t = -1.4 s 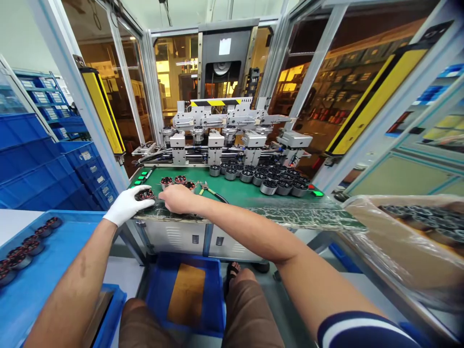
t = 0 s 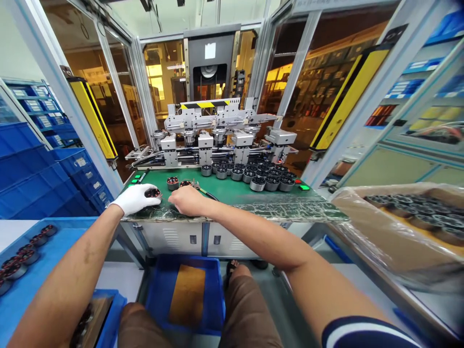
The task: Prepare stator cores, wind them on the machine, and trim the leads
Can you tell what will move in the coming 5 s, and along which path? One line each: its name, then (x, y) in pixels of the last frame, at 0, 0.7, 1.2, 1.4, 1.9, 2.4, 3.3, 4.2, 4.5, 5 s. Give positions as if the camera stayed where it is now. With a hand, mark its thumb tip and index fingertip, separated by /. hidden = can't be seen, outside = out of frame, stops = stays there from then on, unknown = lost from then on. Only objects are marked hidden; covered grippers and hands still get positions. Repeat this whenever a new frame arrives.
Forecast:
copper-wound stator core: (173, 183) (170, 181) (165, 191) (165, 191) (166, 191) (170, 196) stops
copper-wound stator core: (186, 184) (186, 184) (186, 184) (186, 184) (186, 184) (186, 184) (182, 174) (200, 275) (201, 291) (169, 277)
left hand: (162, 200)/(158, 191) (175, 189)/(173, 177) (172, 198)/(170, 187) (171, 198)/(170, 186) (172, 198)/(172, 187) (190, 184)/(181, 171) (187, 182)/(183, 176) (191, 275)/(193, 244) (191, 307)/(192, 268) (174, 282)/(161, 252)
right hand: (179, 203)/(177, 205) (182, 195)/(183, 191) (181, 195)/(181, 195) (183, 196)/(184, 197) (196, 197)/(193, 199) (200, 175)/(200, 170) (205, 179)/(206, 183) (200, 267)/(198, 268) (210, 284)/(213, 280) (181, 203)/(195, 181)

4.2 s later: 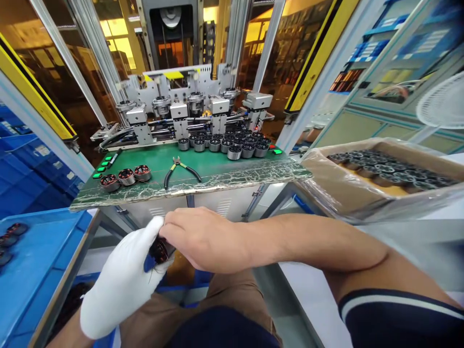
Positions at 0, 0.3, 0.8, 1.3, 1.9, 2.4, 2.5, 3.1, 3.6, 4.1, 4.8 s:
copper-wound stator core: (160, 248) (163, 264) (137, 255) (134, 259) (140, 263) (146, 268) (148, 269) (110, 282) (26, 266) outside outside
green and black cutting pliers: (178, 167) (178, 167) (178, 167) (183, 186) (175, 273) (178, 266) (175, 266) (174, 266) (181, 174) (182, 175) (183, 170)
left hand: (164, 250)/(162, 220) (165, 278)/(162, 243) (148, 259)/(133, 233) (138, 262)/(132, 242) (152, 272)/(136, 252) (159, 280)/(144, 256) (160, 284)/(147, 258) (130, 282)/(121, 264) (44, 256)/(37, 258) (58, 241)/(44, 244) (111, 197)/(106, 175)
right hand: (168, 240)/(169, 242) (177, 254)/(183, 250) (154, 183)/(167, 158) (212, 196)/(197, 180) (203, 304)/(172, 266) (203, 295)/(172, 265) (203, 296)/(170, 262) (204, 267)/(179, 254) (190, 178)/(194, 171) (191, 180)/(194, 172) (189, 166)/(191, 154)

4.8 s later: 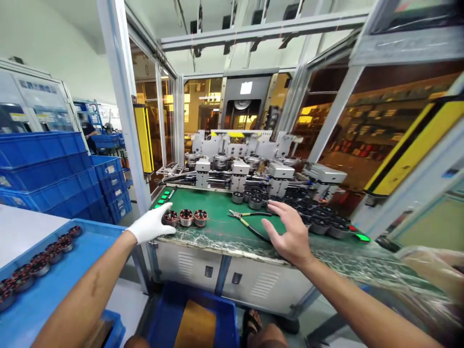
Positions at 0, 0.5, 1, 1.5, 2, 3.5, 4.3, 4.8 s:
copper-wound stator core: (170, 218) (184, 280) outside (189, 345) outside (200, 329) outside (146, 286)
green and black cutting pliers: (245, 219) (245, 219) (245, 219) (245, 219) (245, 219) outside outside (268, 299)
left hand: (173, 227)/(171, 203) (184, 285)/(191, 263) outside/(227, 334) outside/(191, 321) outside/(196, 320) (204, 345)/(195, 306) outside/(210, 330) (154, 289)/(147, 264)
right hand: (258, 221)/(261, 209) (230, 278)/(231, 268) outside/(227, 342) outside/(235, 347) outside outside outside (270, 303)/(247, 272)

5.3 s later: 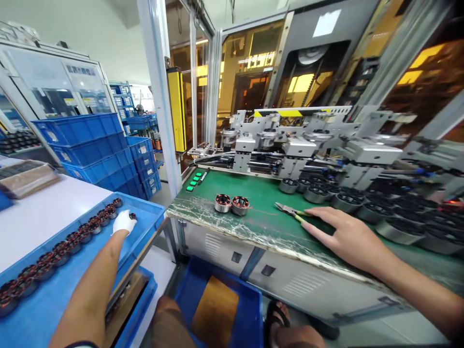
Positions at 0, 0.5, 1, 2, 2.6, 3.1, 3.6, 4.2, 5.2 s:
copper-wound stator core: (131, 217) (121, 202) stops
copper-wound stator core: (223, 203) (223, 203) (223, 203) outside outside outside (228, 335) (233, 322) outside
green and black cutting pliers: (298, 216) (294, 216) (302, 208) (342, 230) (342, 230) (342, 230) (342, 230) (384, 345) outside
right hand: (304, 225)/(302, 217) (302, 227)/(304, 218) (304, 214)/(301, 207) outside outside outside (312, 224)/(311, 202) outside/(347, 299) outside

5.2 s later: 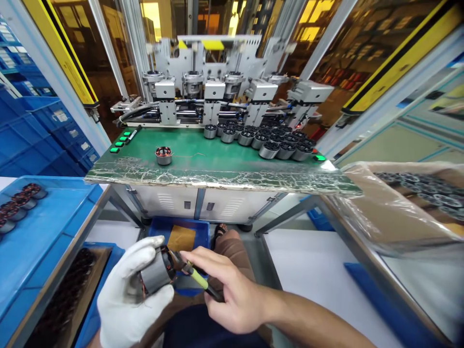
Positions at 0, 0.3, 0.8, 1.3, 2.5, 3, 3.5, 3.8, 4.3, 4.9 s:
copper-wound stator core: (157, 271) (152, 272) (39, 219) (43, 192) stops
copper-wound stator core: (164, 155) (164, 155) (164, 155) (164, 155) (164, 155) (160, 152) (196, 269) (197, 301) (163, 245) (162, 247)
green and black cutting pliers: (194, 274) (193, 260) (214, 154) (208, 157) (215, 143) (221, 155) stops
left hand: (165, 279)/(153, 253) (161, 282)/(151, 259) (57, 215)/(49, 212) (76, 199)/(70, 198) unknown
right hand: (211, 298)/(180, 256) (212, 282)/(182, 252) (223, 162)/(220, 148) (218, 164)/(220, 156) (217, 152)/(218, 144) (224, 150)/(226, 141) (210, 258)/(205, 267) (240, 297)/(219, 290) (187, 295)/(183, 259) (211, 238)/(212, 250)

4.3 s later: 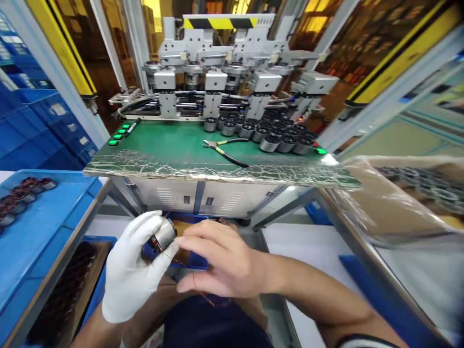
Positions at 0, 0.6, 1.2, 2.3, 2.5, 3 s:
copper-wound stator core: (162, 235) (161, 237) (124, 245) (153, 255) (157, 258) (84, 237)
green and black cutting pliers: (221, 149) (221, 149) (219, 153) (195, 258) (194, 264) (196, 240)
left hand: (166, 247)/(158, 221) (163, 244)/(154, 221) (132, 252)/(110, 229) (160, 262)/(148, 239) (162, 268)/(153, 244) (94, 233)/(86, 217)
right hand: (187, 280)/(183, 247) (210, 227)/(211, 239) (217, 174)/(222, 154) (204, 277)/(181, 250) (205, 284)/(178, 246) (210, 248)/(182, 226)

